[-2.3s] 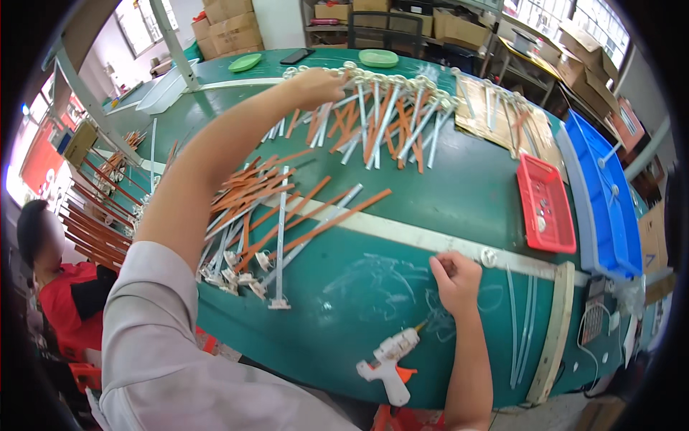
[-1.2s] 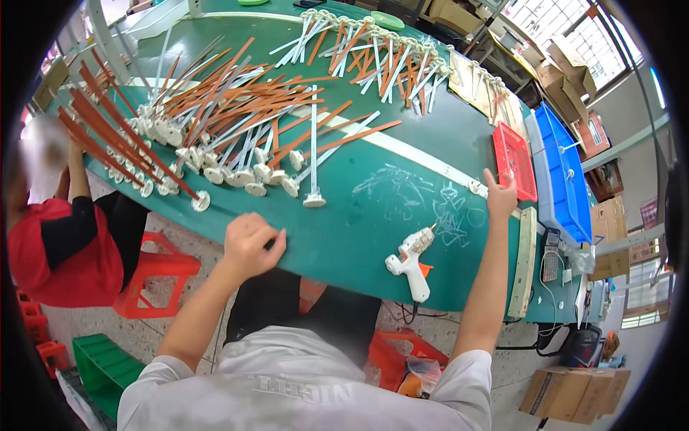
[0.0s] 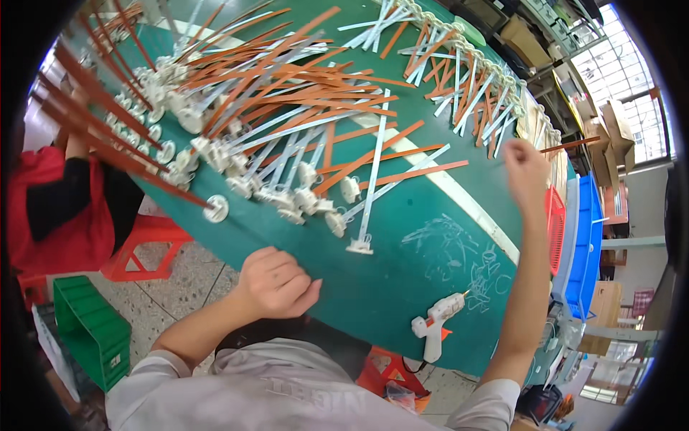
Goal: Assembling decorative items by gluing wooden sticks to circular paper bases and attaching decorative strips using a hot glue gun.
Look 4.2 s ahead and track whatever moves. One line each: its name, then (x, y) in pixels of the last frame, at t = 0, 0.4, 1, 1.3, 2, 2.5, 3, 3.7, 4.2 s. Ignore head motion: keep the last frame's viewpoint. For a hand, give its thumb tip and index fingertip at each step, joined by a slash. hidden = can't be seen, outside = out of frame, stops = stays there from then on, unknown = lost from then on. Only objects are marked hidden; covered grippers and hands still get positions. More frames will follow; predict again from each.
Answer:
orange and white strip on round base: (376, 170) (386, 181) (479, 275) (473, 292) (467, 291) (485, 294) (491, 294) (464, 289) (453, 289)
white hot glue gun: (436, 320) (436, 320) (436, 320) (436, 320) (473, 333) (447, 270) (472, 336) (423, 323) (418, 321)
left hand: (312, 278)/(301, 283) (320, 268)/(303, 278) (388, 296)/(403, 266) (386, 281)/(399, 263) (385, 284)/(401, 266) (383, 284)/(402, 265) (381, 286)/(400, 267) (382, 282)/(399, 266) (387, 281)/(400, 266)
right hand: (505, 147)/(507, 146) (389, 165)/(403, 174) (432, 273)/(434, 273) (434, 297)/(443, 287) (453, 354)/(460, 322) (412, 271)/(432, 268) (446, 336)/(450, 324) (400, 335)/(406, 325) (395, 328)/(402, 321)

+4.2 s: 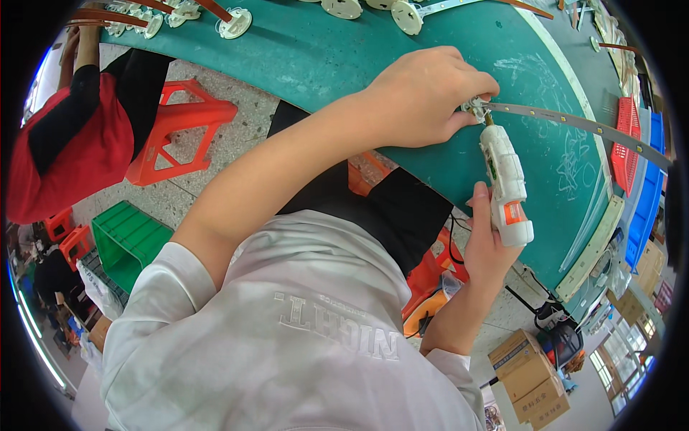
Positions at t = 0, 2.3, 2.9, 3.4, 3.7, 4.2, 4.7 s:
orange and white strip on round base: (574, 122) (594, 121) (587, 95) (571, 94) stops
white hot glue gun: (505, 183) (491, 175) (497, 176) (505, 178) stops
left hand: (470, 117)/(488, 96) (450, 115)/(484, 91) (454, 107)/(485, 90) stops
right hand: (477, 187)/(484, 180) (476, 185)/(478, 184) (479, 181)/(488, 195) (487, 184)/(495, 201) (487, 183)/(494, 201) (487, 180)/(493, 194) (488, 179)/(490, 182)

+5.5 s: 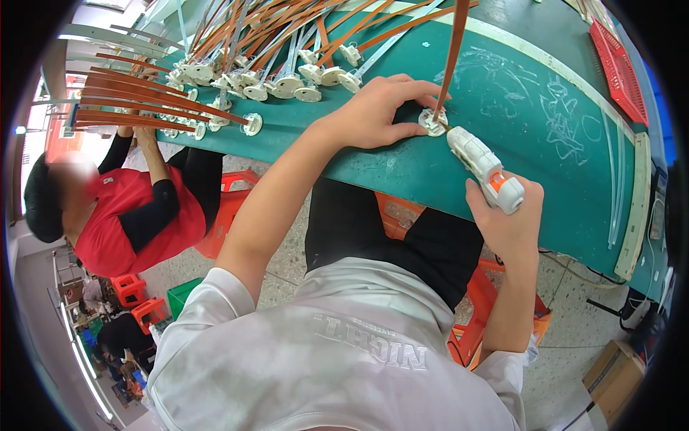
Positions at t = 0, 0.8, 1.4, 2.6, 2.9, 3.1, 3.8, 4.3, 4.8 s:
orange and white strip on round base: (452, 59) (489, 52) (528, 66) hidden outside stops
orange and white strip on round base: (409, 26) (409, 26) (409, 26) (409, 26) (409, 26) (413, 29) (403, 29) (488, 122) (463, 151)
white hot glue gun: (483, 168) (557, 151) (518, 142) (518, 142) (518, 142) (518, 142) (518, 142) (518, 142) (538, 135)
left hand: (420, 131)/(441, 106) (423, 131)/(444, 89) (433, 137)/(445, 91) (352, 161)/(347, 150) (357, 148)/(350, 143) (357, 143)/(350, 135) (351, 132)/(327, 100) (385, 201)/(361, 145) (370, 217)/(354, 173)
right hand: (472, 185)/(482, 188) (537, 162)/(544, 163) (454, 128)/(474, 115) (571, 3)/(580, 9) (422, 36)/(412, 24) (393, 40)/(383, 32) (408, 59)/(398, 55) (553, 164)/(577, 146) (535, 165)/(548, 144)

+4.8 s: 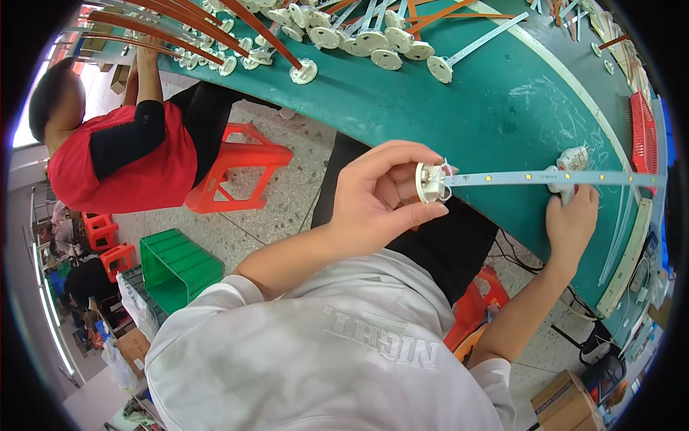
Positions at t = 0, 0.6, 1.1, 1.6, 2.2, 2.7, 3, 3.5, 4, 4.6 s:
orange and white strip on round base: (547, 178) (527, 147) (524, 169) (519, 177) (515, 188) (520, 191) (523, 198) (522, 205) (518, 207) (515, 204)
white hot glue gun: (568, 170) (529, 277) (494, 279) (491, 281) (491, 277) (492, 274) (493, 277) (492, 280) (483, 283) (482, 285)
left hand: (435, 212)/(439, 163) (404, 165)/(434, 155) (407, 171)/(438, 160) (405, 174)/(433, 157) (412, 190)/(428, 155) (410, 189)/(428, 156) (410, 192)/(430, 160) (411, 199)/(429, 163) (410, 206)/(426, 165) (406, 203)/(422, 162)
right hand: (560, 196)/(576, 181) (524, 312)/(497, 276) (461, 306)/(459, 279) (458, 300)/(454, 285) (452, 300)/(451, 278) (461, 293)/(473, 255) (460, 298)/(474, 262) (464, 302)/(469, 279) (444, 314)/(451, 279) (444, 312)/(444, 282)

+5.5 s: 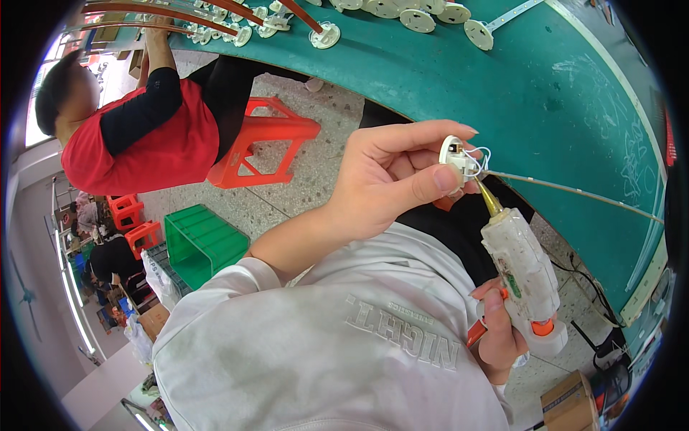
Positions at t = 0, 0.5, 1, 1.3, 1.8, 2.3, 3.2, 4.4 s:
orange and white strip on round base: (566, 189) (576, 170) (575, 139) (579, 158) (576, 182) (575, 204) (586, 88) (563, 172)
white hot glue gun: (522, 276) (522, 274) (521, 275) (522, 273) (522, 276) (524, 277) (517, 261) (624, 187)
left hand: (447, 173)/(465, 129) (441, 150)/(470, 130) (424, 119)/(479, 151) (428, 122)/(477, 142) (436, 141)/(472, 135) (443, 157)/(477, 144) (425, 107)/(466, 110) (538, 189)/(550, 162)
right hand: (480, 300)/(489, 264) (478, 299)/(488, 264) (483, 297)/(490, 265) (482, 297)/(492, 266) (483, 305)/(493, 263) (489, 310)/(488, 272) (505, 281)/(515, 249) (568, 158)/(572, 140)

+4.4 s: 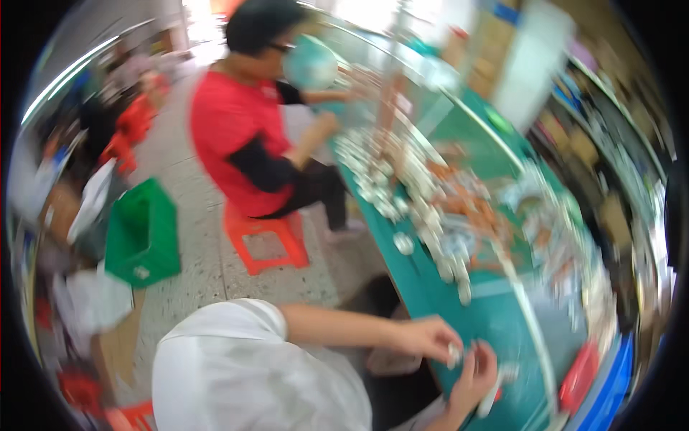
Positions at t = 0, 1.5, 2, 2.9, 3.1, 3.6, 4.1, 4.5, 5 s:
orange and white strip on round base: (465, 356) (522, 295) stops
white hot glue gun: (500, 380) (500, 380) (500, 380) (500, 380) (502, 370) (494, 400) (444, 352) (435, 343) (435, 349)
translucent glue stick: hidden (537, 409) (537, 409) (530, 407) (506, 391) (493, 424) (470, 401) (453, 390) (459, 386)
left hand: (448, 362)/(460, 354) (498, 314)/(503, 309) (506, 306)/(512, 299) (443, 394)/(452, 389) (439, 407)/(458, 394) (455, 424)/(476, 410) (418, 377)/(431, 372) (412, 370)/(421, 365) (410, 377)/(416, 373)
right hand: (471, 352)/(477, 345) (496, 388)/(501, 386) (483, 429)/(483, 429) (514, 394)/(516, 402) (479, 388)/(492, 391) outside/(466, 416) (461, 415)/(461, 402) (441, 405)/(448, 400) (441, 402)/(454, 391)

